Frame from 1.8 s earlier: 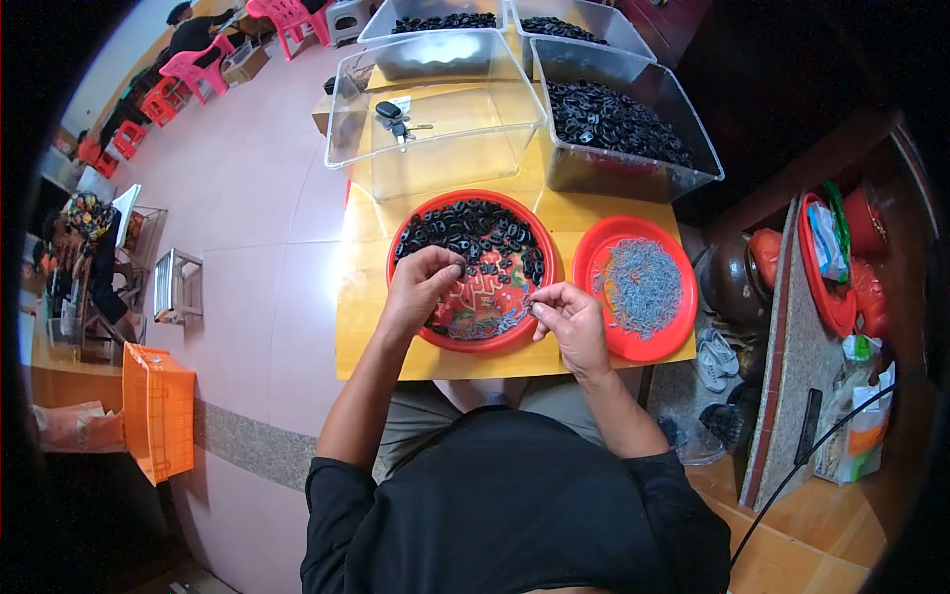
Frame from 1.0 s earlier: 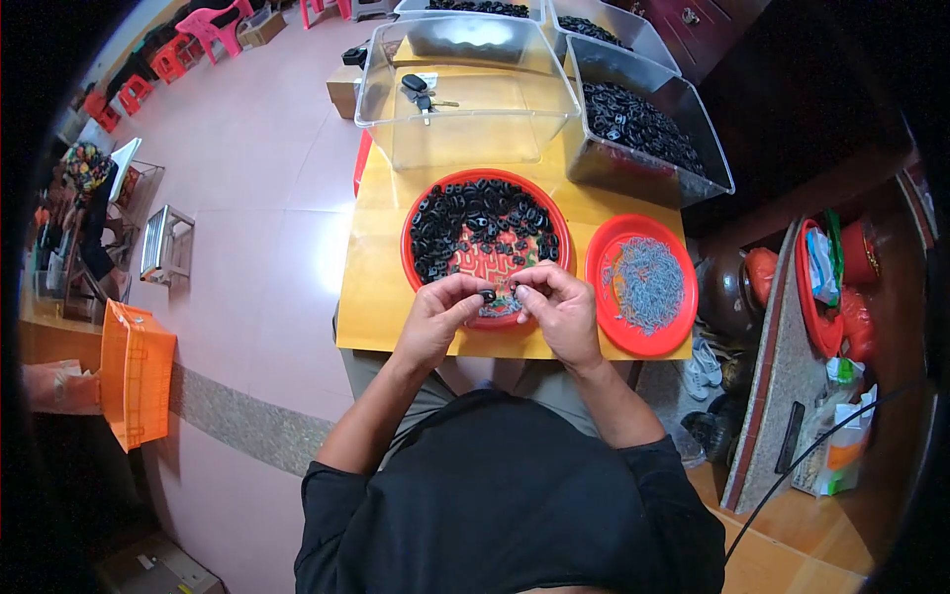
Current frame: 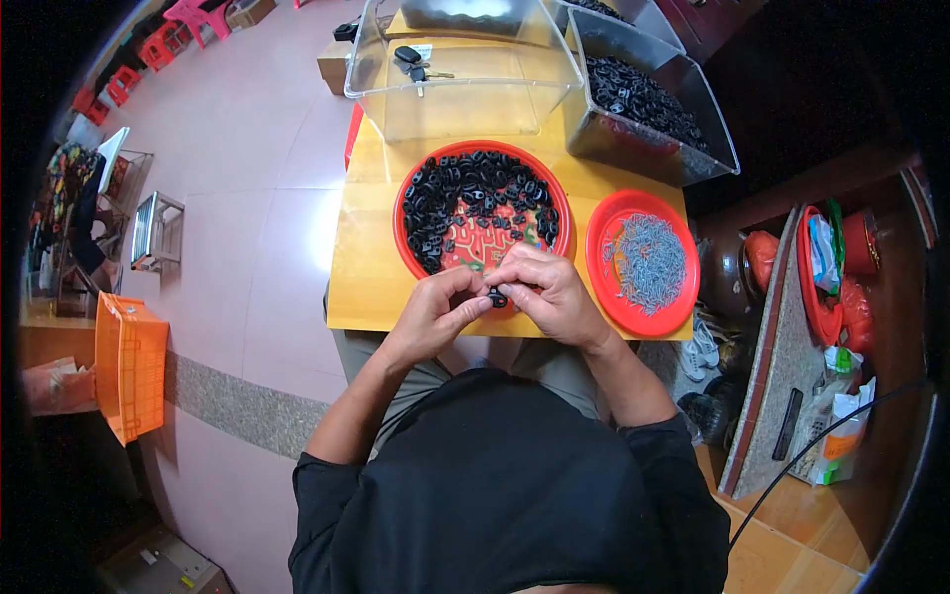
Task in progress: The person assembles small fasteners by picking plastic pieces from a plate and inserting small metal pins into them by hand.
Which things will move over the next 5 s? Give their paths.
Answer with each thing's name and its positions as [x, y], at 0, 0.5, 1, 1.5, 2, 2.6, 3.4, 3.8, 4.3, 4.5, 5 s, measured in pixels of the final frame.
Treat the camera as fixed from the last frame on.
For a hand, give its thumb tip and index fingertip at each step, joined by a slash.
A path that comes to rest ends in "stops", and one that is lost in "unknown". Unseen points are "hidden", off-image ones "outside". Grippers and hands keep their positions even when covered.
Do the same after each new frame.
black oval plastic housing: [497, 298] [498, 294] [499, 300] [656, 152] hidden hidden hidden hidden hidden hidden hidden
small black plastic insert: hidden hidden hidden hidden hidden hidden [524, 248] [519, 238] [549, 243] [545, 252] [515, 251]
left hand: [487, 303]/[479, 302] [489, 298]/[483, 302] [493, 299]/[486, 304] [436, 268]/[433, 265] [430, 255]/[428, 251] [448, 236]/[444, 234] [444, 231]/[440, 228] [511, 237]/[506, 231] [500, 253]/[493, 248] [497, 255]/[489, 253] [498, 254]/[495, 263]
right hand: [509, 286]/[494, 281] [499, 310]/[494, 269] [500, 309]/[497, 282] [656, 162]/[659, 140] [589, 170]/[590, 158] [527, 232]/[528, 227] [533, 256]/[534, 252] [525, 243]/[524, 239] [554, 248]/[555, 245] [550, 256]/[551, 251] [523, 260]/[515, 252]

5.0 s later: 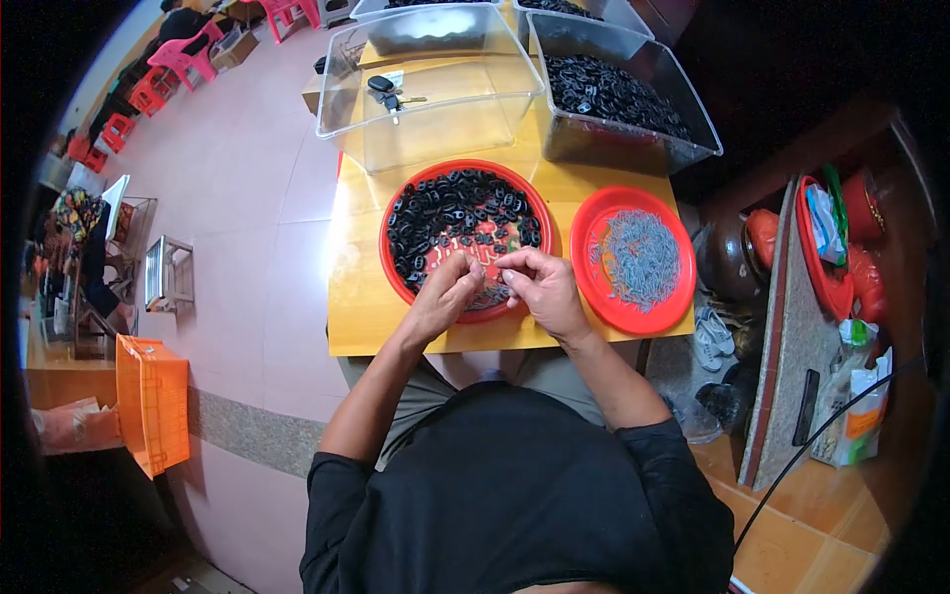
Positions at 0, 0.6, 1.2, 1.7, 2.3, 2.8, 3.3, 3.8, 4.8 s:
small black plastic insert: [497, 266] [493, 268] [491, 274] [494, 276] [490, 282] [495, 281] [494, 282] [514, 271] [518, 270]
right hand: [505, 274]/[497, 267] [508, 276]/[499, 268] [498, 276]/[493, 273] [500, 281]/[498, 271] [497, 286]/[497, 277] [503, 282]/[501, 279] [500, 287]/[498, 280] [518, 277]/[517, 271] [523, 273]/[522, 268]

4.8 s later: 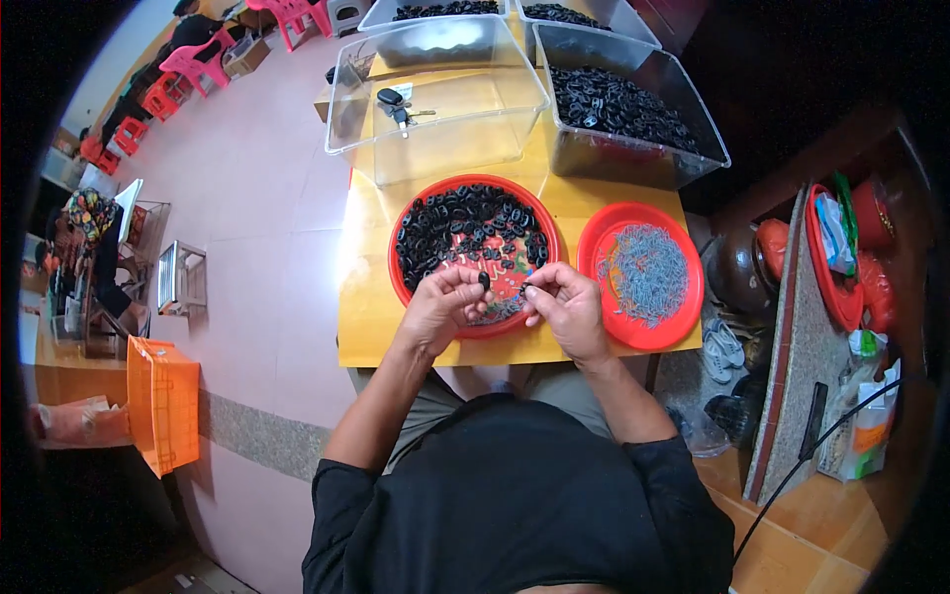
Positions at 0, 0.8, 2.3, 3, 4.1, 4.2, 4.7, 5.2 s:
small black plastic insert: [524, 287] [505, 298] [493, 312] [492, 312] hidden hidden hidden hidden
black oval plastic housing: [484, 281] [484, 307] [496, 334] [495, 332] [490, 326] [490, 328] [489, 332] [604, 154]
left hand: [479, 285]/[478, 280] [483, 313]/[479, 304] [488, 329]/[485, 335] [487, 328]/[483, 332] [482, 326]/[479, 332] [482, 327]/[480, 331] [480, 331]/[478, 335] [470, 341]/[464, 345]
right hand: [529, 289]/[528, 285] [510, 302]/[509, 297] [504, 306]/[495, 307] [505, 307]/[494, 307] [490, 341]/[483, 313] [490, 339]/[483, 313] [493, 346]/[486, 320] [599, 164]/[599, 144]

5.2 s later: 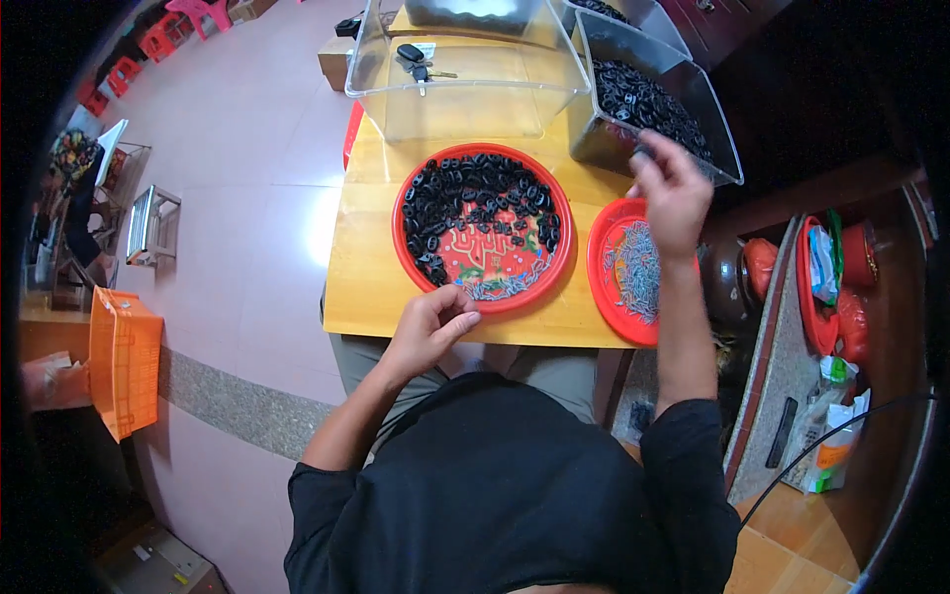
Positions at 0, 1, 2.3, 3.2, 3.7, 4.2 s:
small black plastic insert: hidden hidden [540, 257] [504, 256] [504, 260] [511, 262]
left hand: [475, 316]/[468, 319] [453, 304]/[446, 307] [478, 263]/[472, 261] [496, 251]/[495, 258] [500, 258]/[497, 261] [503, 259]/[496, 265]
right hand: [636, 159]/[639, 140] [487, 223]/[490, 223] [550, 253]/[542, 259] [507, 260]/[504, 264] [507, 264]/[508, 269] [516, 263]/[512, 267]

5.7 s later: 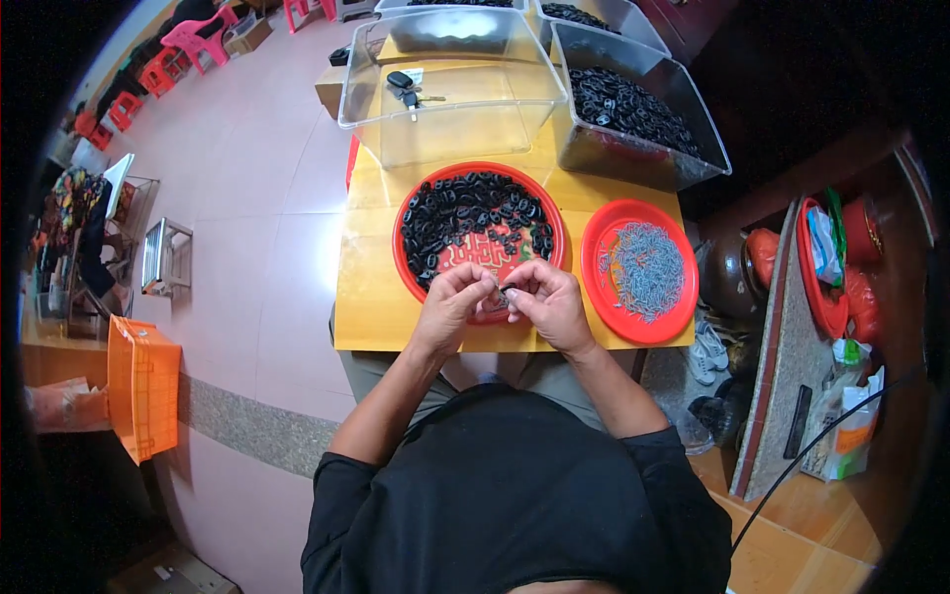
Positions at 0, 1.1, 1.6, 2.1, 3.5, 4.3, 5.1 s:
small black plastic insert: [505, 288] [503, 277] [504, 279] [503, 279] [532, 277] [548, 277] [534, 282]
left hand: [490, 277]/[492, 283] [487, 276]/[489, 274] [488, 281]/[491, 277] [490, 279]/[495, 281] [425, 270]/[422, 271] [477, 213]/[466, 209] [466, 265]/[475, 254]
right hand: [508, 292]/[505, 282] [509, 280]/[512, 282] [508, 284]/[510, 284] [507, 283]/[509, 285] [535, 279]/[531, 279] [554, 281]/[548, 280] [539, 282]/[534, 283]

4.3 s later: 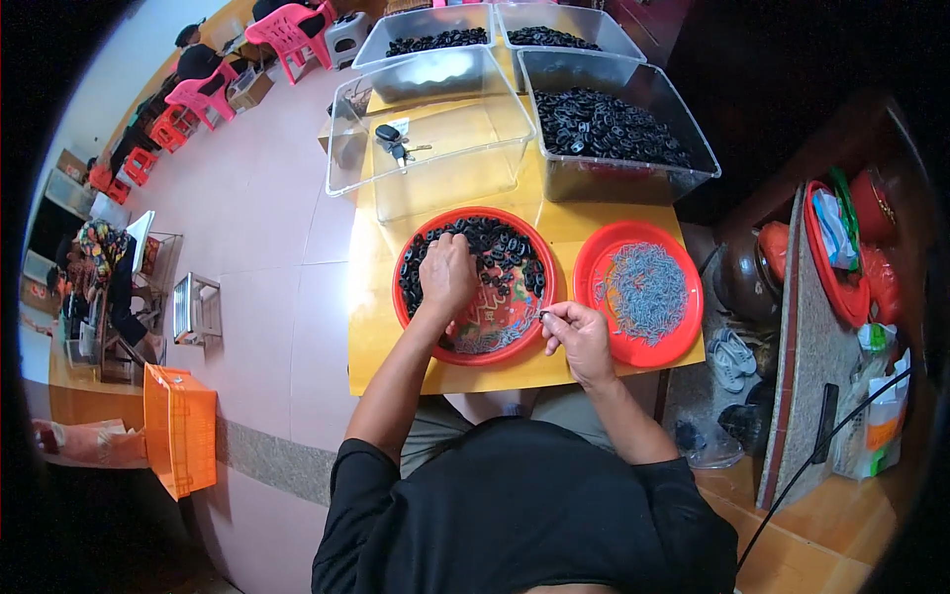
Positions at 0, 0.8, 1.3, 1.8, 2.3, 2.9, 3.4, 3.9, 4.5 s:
small black plastic insert: [542, 313] [526, 320] [517, 319] [497, 320] [496, 333] [494, 335] hidden hidden hidden
black oval plastic housing: hidden [468, 314] [469, 321] [481, 333] [488, 340] [496, 346] [488, 334] stops
left hand: [472, 256]/[460, 254] [458, 312]/[467, 300] [460, 324]/[473, 312] [471, 334]/[479, 338] [479, 340]/[486, 345] [484, 340]/[495, 349] [476, 333]/[487, 341] [481, 337]/[491, 341] [482, 341]/[490, 343]
right hand: [547, 316]/[542, 316] [530, 320]/[526, 322] [521, 317]/[517, 320] [501, 317]/[504, 324] [499, 333]/[504, 338] [499, 334]/[507, 342] [491, 346]/[483, 314] [493, 342]/[486, 316] [497, 346]/[492, 324]

